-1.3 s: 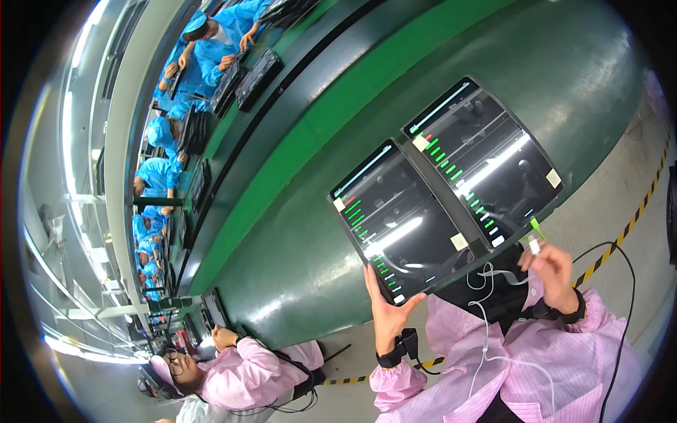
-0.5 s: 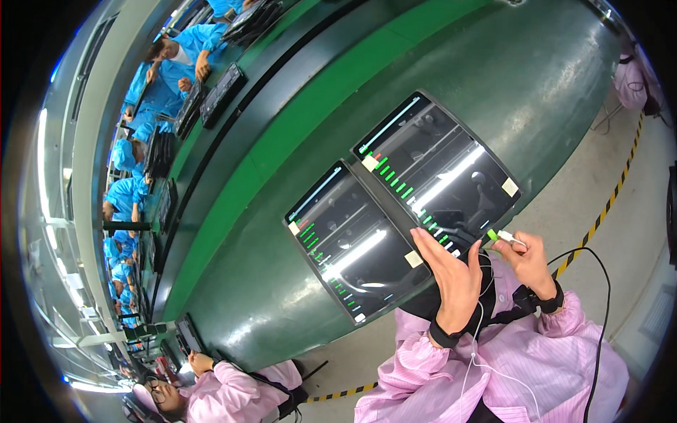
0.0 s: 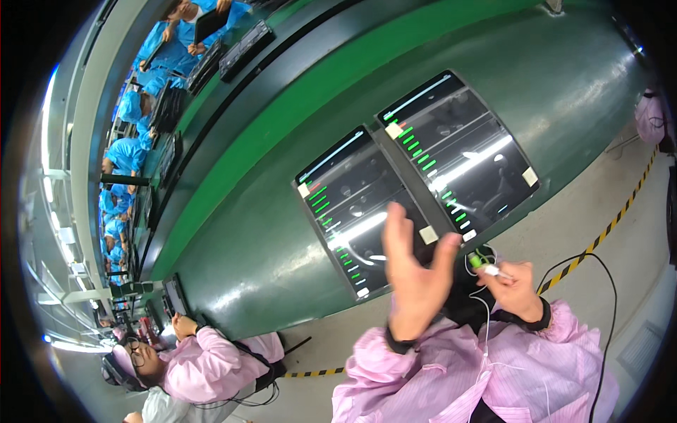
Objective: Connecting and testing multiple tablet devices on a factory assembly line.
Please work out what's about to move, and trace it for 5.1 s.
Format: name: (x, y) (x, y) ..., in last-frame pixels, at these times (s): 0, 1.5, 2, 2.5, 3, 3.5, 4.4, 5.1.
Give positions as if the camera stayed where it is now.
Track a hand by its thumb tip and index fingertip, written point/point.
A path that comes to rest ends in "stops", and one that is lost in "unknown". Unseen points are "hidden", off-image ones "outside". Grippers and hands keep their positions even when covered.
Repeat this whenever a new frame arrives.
green cable: (476, 260) (408, 284) (407, 283) (426, 296) stops
white earphone cable: (481, 296) (468, 268) (467, 269) (466, 272) (471, 269) (469, 270) (470, 269) (474, 266)
left hand: (446, 237)/(391, 207) (321, 170)/(296, 158) (339, 184)/(298, 160) (342, 218)/(302, 161) (373, 119)/(333, 90) (417, 107)/(376, 85) (440, 149)/(391, 93) (365, 175)/(295, 120)
right hand: (481, 271)/(503, 285) (414, 296)/(430, 304) (408, 290)/(434, 302) (497, 240)/(485, 248) (517, 236)/(508, 250) (507, 229)/(497, 243) (508, 225)/(502, 231) (502, 323)/(487, 312)

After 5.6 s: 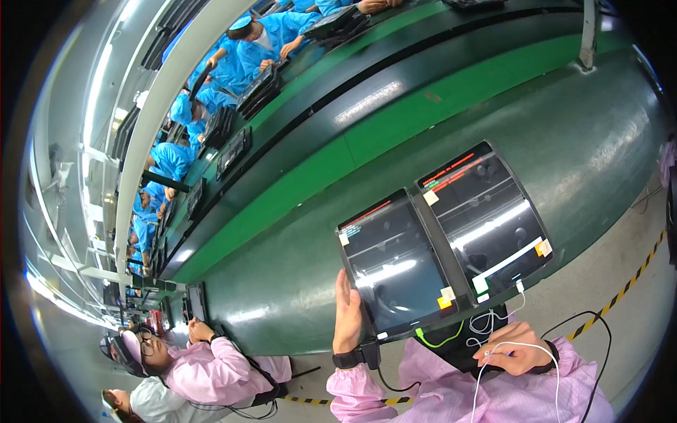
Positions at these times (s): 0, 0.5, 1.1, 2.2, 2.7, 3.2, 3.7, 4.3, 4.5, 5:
left hand: (363, 289)/(343, 270) (364, 298)/(347, 274) (386, 316)/(361, 289) (382, 319)/(358, 293) (378, 320)/(354, 292) (378, 320)/(355, 292) (376, 318)/(354, 292) (467, 312)/(436, 276) (484, 294)/(458, 260) (483, 298)/(454, 260)
right hand: (483, 361)/(479, 355) (482, 359)/(469, 342) (543, 221)/(539, 211) (533, 232)/(539, 221) (495, 276)/(509, 233) (494, 266)/(506, 230) (500, 262)/(512, 258) (516, 303)/(518, 302) stops

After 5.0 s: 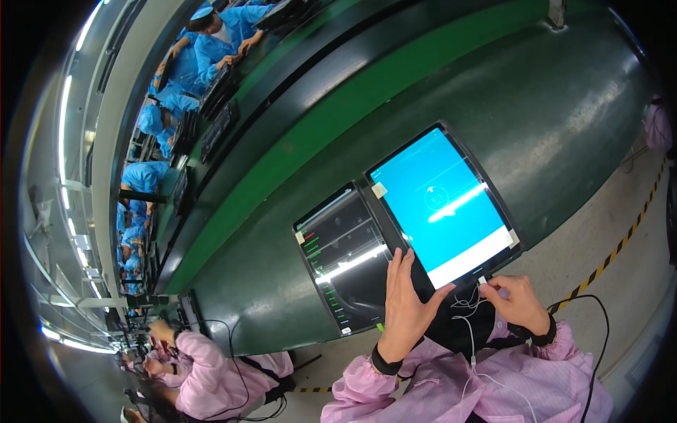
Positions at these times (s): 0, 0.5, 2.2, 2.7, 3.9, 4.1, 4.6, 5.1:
green cable: (381, 328) (381, 328) (371, 331) (487, 281) (374, 296) (407, 255) (411, 243) (404, 233)
white earphone cable: (465, 304) (466, 304) (449, 312) (452, 310) (417, 317) (426, 309) (429, 269) (417, 241)
left hand: (449, 285)/(413, 251) (447, 298)/(432, 278) (377, 321)/(328, 312) (377, 320)/(330, 310) (316, 316)/(295, 309) (334, 251)/(332, 235) (357, 174)/(382, 170) (377, 182)/(393, 177)
right hand: (483, 289)/(488, 288) (483, 289)/(487, 290) (399, 336)/(405, 336) (508, 279)/(503, 282) (377, 258)/(379, 259) (390, 200)/(406, 200) (386, 187)/(382, 191) (389, 196)/(391, 201)

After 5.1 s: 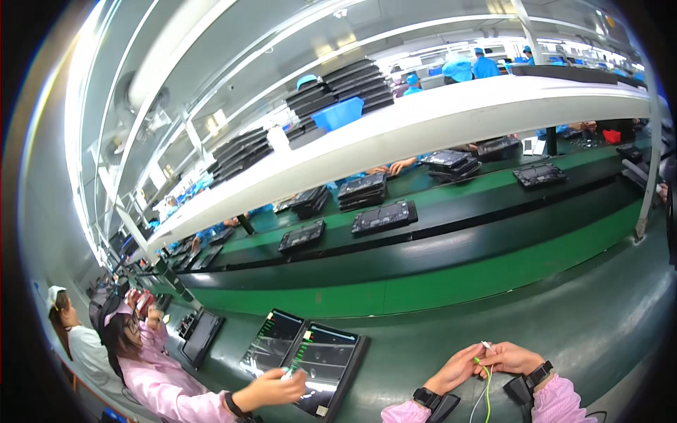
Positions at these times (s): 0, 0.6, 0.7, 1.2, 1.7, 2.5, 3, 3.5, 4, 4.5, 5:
green cable: (488, 389) (487, 397) (487, 398) (482, 402) stops
white earphone cable: (477, 402) (472, 411) (472, 412) (463, 416) stops

